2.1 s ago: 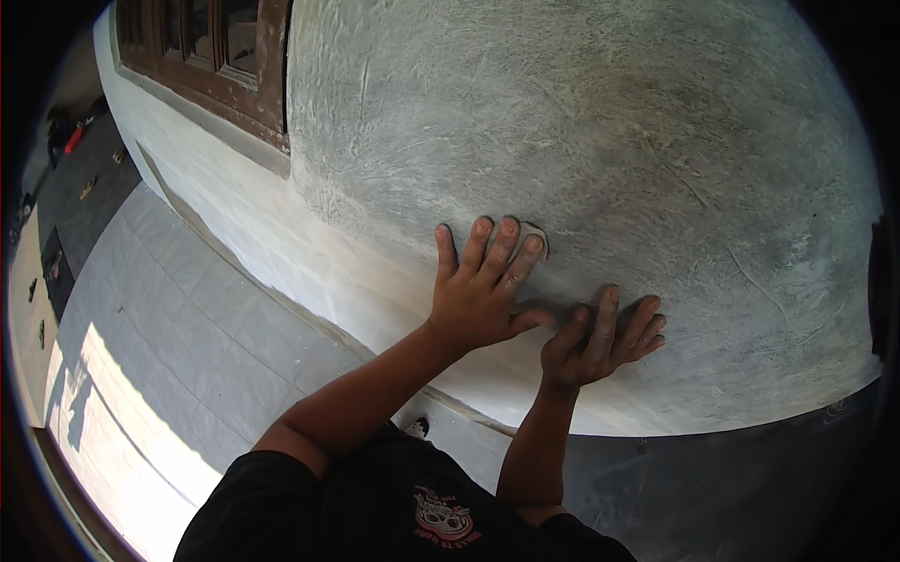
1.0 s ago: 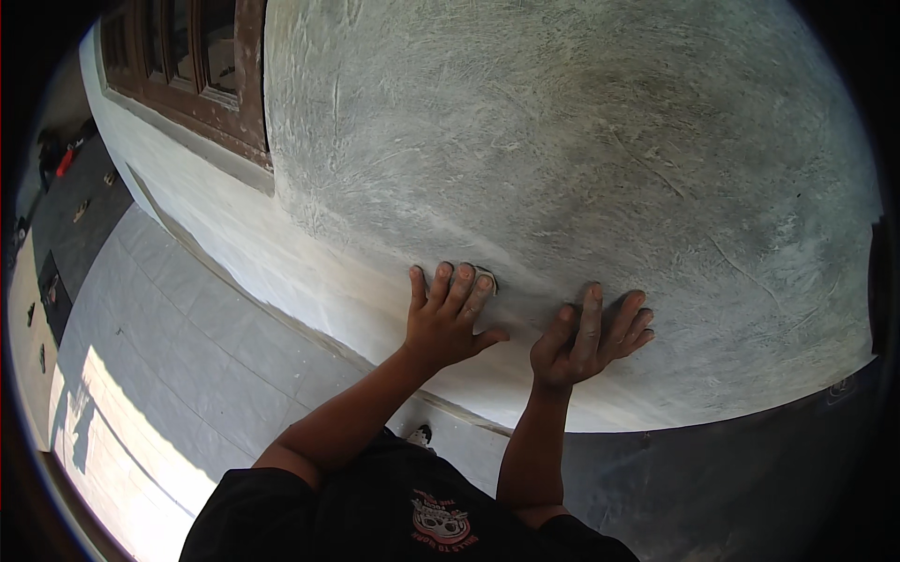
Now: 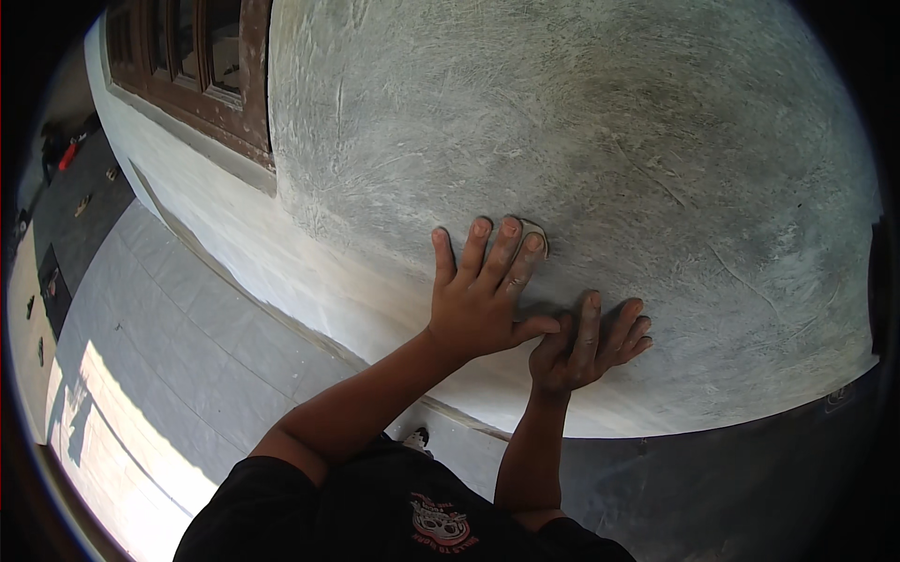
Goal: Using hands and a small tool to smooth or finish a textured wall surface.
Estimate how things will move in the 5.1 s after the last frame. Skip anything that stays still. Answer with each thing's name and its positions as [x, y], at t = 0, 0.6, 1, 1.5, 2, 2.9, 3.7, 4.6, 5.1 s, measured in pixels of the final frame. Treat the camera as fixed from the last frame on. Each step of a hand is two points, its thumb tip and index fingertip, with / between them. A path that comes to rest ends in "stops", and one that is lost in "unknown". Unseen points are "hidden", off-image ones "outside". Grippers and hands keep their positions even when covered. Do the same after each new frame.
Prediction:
small folded piece of sandpaper: [526, 232] [474, 279] [477, 271] [506, 253] [539, 232] [499, 262] [504, 252] [469, 281] [480, 272]
left hand: [545, 323]/[524, 244] [510, 338]/[492, 270] [513, 342]/[491, 266] [530, 338]/[503, 256] [550, 327]/[525, 241] [519, 338]/[501, 263] [526, 336]/[506, 256] [501, 346]/[480, 275] [512, 350]/[485, 271]

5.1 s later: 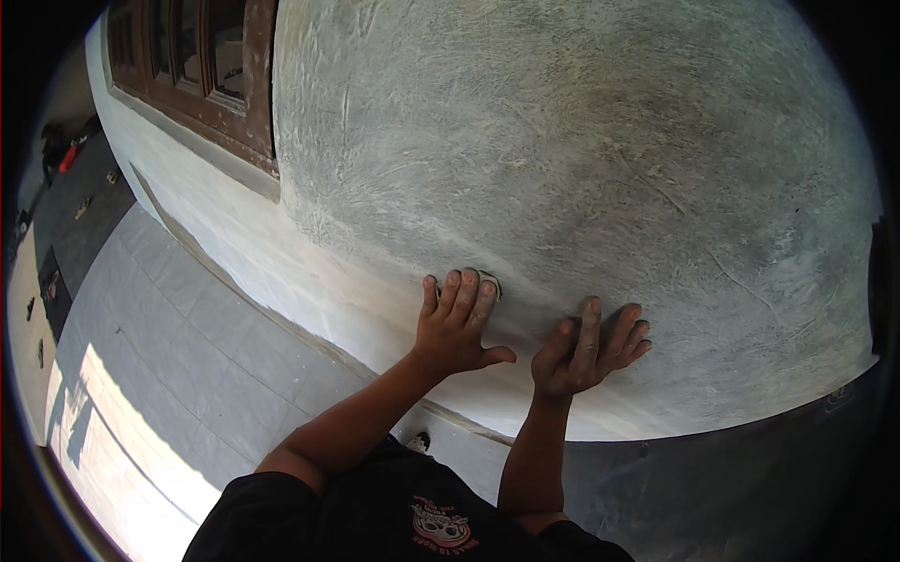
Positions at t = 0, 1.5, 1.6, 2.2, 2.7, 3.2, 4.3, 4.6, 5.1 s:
small folded piece of sandpaper: [485, 280] [477, 270] [471, 282] [519, 232] [529, 214] hidden [510, 222] [482, 259] [585, 89]
left hand: [516, 356]/[491, 278] [516, 340]/[482, 264] [506, 347]/[474, 277] [542, 328]/[511, 245] [552, 313]/[525, 223] unknown
right hand: [570, 326]/[592, 300] [572, 324]/[593, 298] [571, 323]/[592, 297] [568, 324]/[594, 299] [567, 324]/[594, 301] [566, 325]/[587, 300] [553, 327]/[591, 310] [546, 326]/[594, 304] [719, 91]/[764, 58]

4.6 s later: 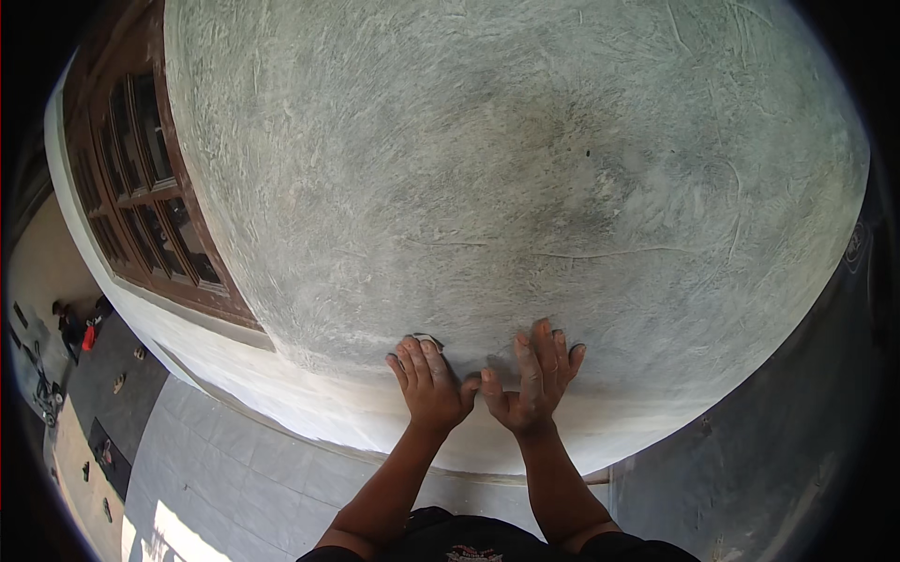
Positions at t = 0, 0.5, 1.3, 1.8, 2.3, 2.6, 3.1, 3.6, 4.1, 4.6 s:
small folded piece of sandpaper: [426, 341] [392, 196] [311, 68] outside outside outside outside outside outside outside
left hand: [477, 378]/[422, 340] [463, 275]/[389, 204] [366, 164]/[307, 77] [345, 67]/outside outside unknown
right hand: [490, 372]/[518, 337] [457, 126]/[475, 54] unknown

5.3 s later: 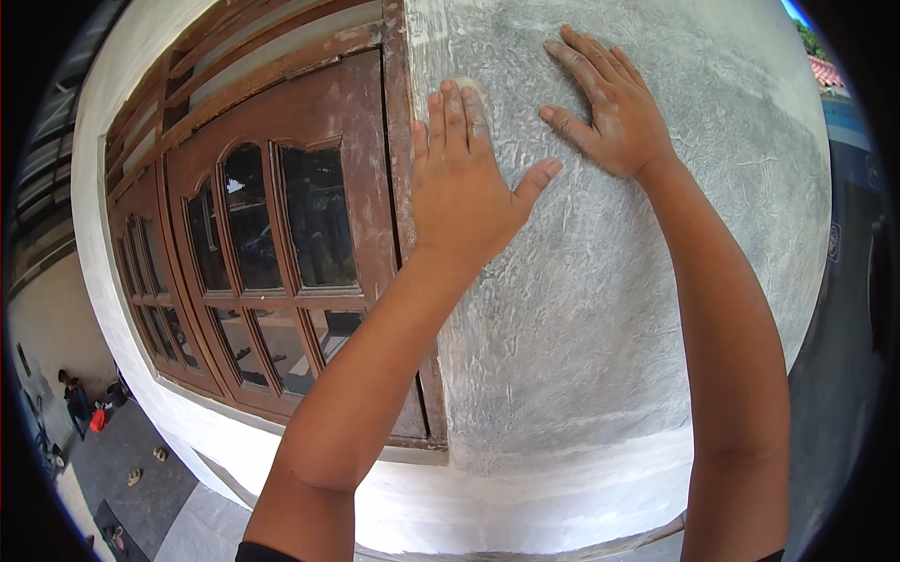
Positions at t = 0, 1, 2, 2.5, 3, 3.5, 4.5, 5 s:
small folded piece of sandpaper: [465, 89] [456, 65] [473, 145] [478, 193] [464, 185] [451, 127] [473, 234] [485, 266]
left hand: [551, 169]/[466, 93] [540, 151]/[457, 65] [549, 246]/[478, 159] [543, 279]/[476, 193] [531, 278]/[464, 189] [528, 226]/[454, 138] [536, 316]/[464, 238] [544, 340]/[486, 268]

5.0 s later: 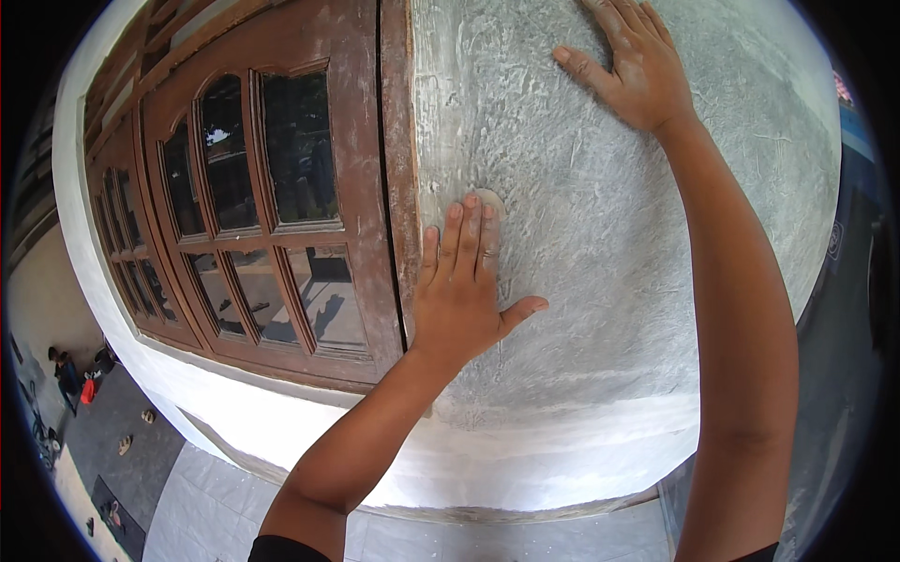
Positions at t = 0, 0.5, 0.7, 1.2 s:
small folded piece of sandpaper: [485, 201] [495, 155] [497, 135] [500, 231]
left hand: [544, 287]/[486, 203] [557, 264]/[495, 171] [565, 244]/[497, 146] [553, 320]/[497, 234]

